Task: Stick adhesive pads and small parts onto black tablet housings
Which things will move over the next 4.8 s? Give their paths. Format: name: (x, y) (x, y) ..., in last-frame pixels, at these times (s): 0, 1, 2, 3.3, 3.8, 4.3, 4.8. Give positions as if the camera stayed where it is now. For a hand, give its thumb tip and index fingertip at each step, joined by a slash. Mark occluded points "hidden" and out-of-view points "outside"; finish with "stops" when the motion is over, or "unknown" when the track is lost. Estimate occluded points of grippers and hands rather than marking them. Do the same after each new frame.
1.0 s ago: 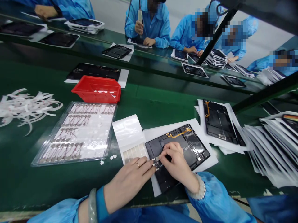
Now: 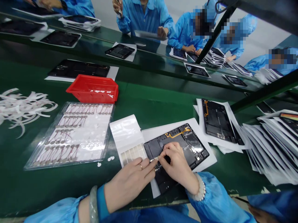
small coin motor with wires: hidden hidden hidden hidden (94, 170) (79, 172) (112, 164)
left hand: (149, 175)/(152, 173) (156, 170)/(154, 168) (156, 178)/(154, 166) (70, 161)/(71, 165) (76, 184)/(93, 169) (76, 160)/(88, 155) (98, 164)/(107, 160)
right hand: (161, 156)/(162, 161) (169, 148)/(166, 150) (168, 148)/(167, 150) (111, 175)/(115, 182) (87, 176)/(102, 179) (105, 168)/(107, 174) (115, 164)/(116, 175)

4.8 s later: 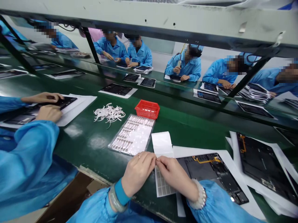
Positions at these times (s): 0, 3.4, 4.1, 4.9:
black tablet housing on white paper: (264, 165) (258, 158) (256, 171) (223, 199)
left hand: (151, 155)/(153, 156) (249, 203)/(246, 209) (235, 156)/(231, 158) (159, 160)/(158, 151)
right hand: (157, 161)/(156, 171) (297, 196)/outside outside/(276, 222) (187, 169)/(184, 170)

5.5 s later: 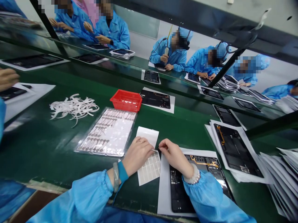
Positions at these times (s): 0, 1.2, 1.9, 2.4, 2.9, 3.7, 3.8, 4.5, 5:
left hand: (154, 150)/(152, 152) (174, 207)/(175, 199) (167, 200)/(173, 197) (167, 201)/(173, 197) (166, 202)/(174, 197) (174, 205)/(174, 196) (174, 204)/(174, 195) (174, 205)/(173, 184) (131, 147)/(132, 149)
right hand: (161, 148)/(159, 149) (180, 182)/(179, 188) (180, 182)/(178, 188) (179, 182)/(178, 188) (180, 182)/(178, 187) (193, 174)/(188, 175) (193, 173)/(188, 175) (193, 173)/(189, 176) (191, 179)/(188, 177)

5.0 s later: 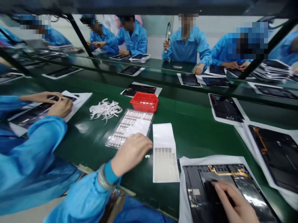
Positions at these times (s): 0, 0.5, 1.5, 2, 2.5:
left hand: (150, 147)/(150, 148) (129, 140)/(131, 139) (129, 151)/(133, 149) (130, 146)/(133, 146) (133, 148)/(134, 152)
right hand: (217, 190)/(213, 187) (202, 186)/(200, 187) (127, 141)/(131, 146) (137, 146)/(133, 147) (138, 146)/(134, 149)

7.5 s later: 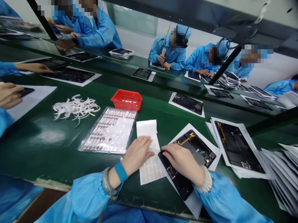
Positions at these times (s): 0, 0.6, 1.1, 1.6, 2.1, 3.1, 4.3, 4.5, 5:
white sheet of adhesive pads: (149, 151) (146, 150) (149, 145) (145, 147) (144, 150) (146, 143) stops
left hand: (152, 150)/(153, 144) (151, 142)/(151, 141) (147, 141)/(149, 133) (151, 141)/(148, 145) (152, 142)/(147, 147) (163, 170)/(170, 169) (168, 179)/(172, 176) (166, 175)/(172, 174) (170, 172)/(174, 173)
right hand: (165, 153)/(161, 151) (158, 142)/(155, 136) (159, 139)/(156, 135) (157, 141)/(153, 141) (153, 145)/(153, 148) (175, 162)/(174, 167) (178, 159)/(177, 160) (185, 155)/(184, 149) (183, 155)/(180, 154)

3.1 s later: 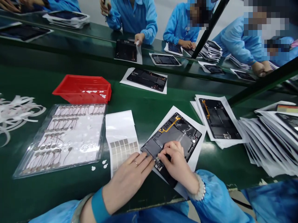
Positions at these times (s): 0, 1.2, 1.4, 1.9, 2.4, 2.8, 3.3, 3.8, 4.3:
left hand: (146, 167)/(155, 162) (153, 174)/(158, 169) (151, 171)/(158, 167) (155, 165)/(159, 165) (155, 167)/(161, 166) (156, 163)/(160, 163) (157, 164)/(160, 165) (157, 165)/(157, 165) (160, 170)/(155, 163)
right hand: (160, 153)/(160, 159) (163, 150)/(162, 150) (170, 143)/(168, 138) (168, 144)/(165, 143) (168, 144)/(166, 144) stops

